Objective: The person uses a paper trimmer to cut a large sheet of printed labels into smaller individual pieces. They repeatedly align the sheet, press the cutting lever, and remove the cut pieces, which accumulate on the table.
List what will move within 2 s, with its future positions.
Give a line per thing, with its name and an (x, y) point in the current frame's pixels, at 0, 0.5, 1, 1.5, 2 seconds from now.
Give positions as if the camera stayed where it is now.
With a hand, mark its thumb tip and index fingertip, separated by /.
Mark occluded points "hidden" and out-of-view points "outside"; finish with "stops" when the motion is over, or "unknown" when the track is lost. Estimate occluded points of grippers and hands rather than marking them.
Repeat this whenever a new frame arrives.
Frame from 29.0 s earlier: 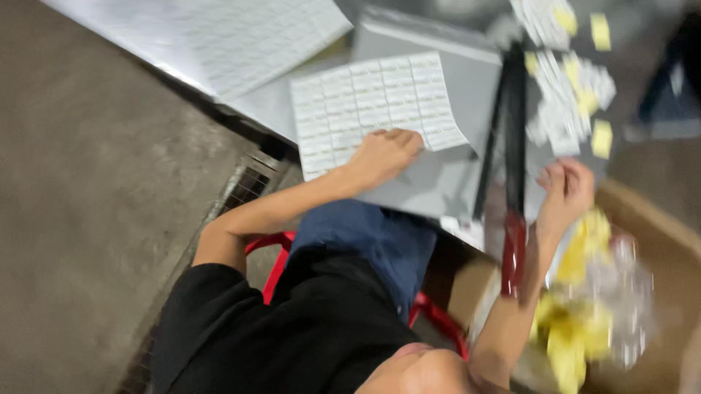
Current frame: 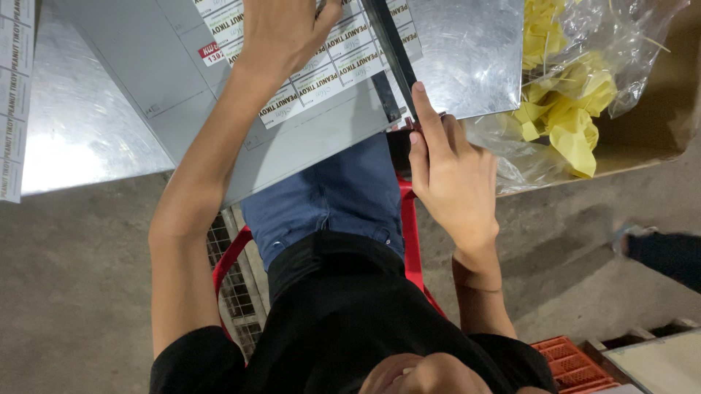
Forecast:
printed label sheet: hidden hidden hidden (319, 24) (337, 17)
black trimmer lever with red handle: (392, 49) (390, 50) (397, 46) (396, 18) (400, 35)
right hand: (418, 135)/(421, 86) (416, 143)/(420, 97) (429, 137)/(435, 91) (442, 131)/(445, 69) (435, 138)/(439, 77)

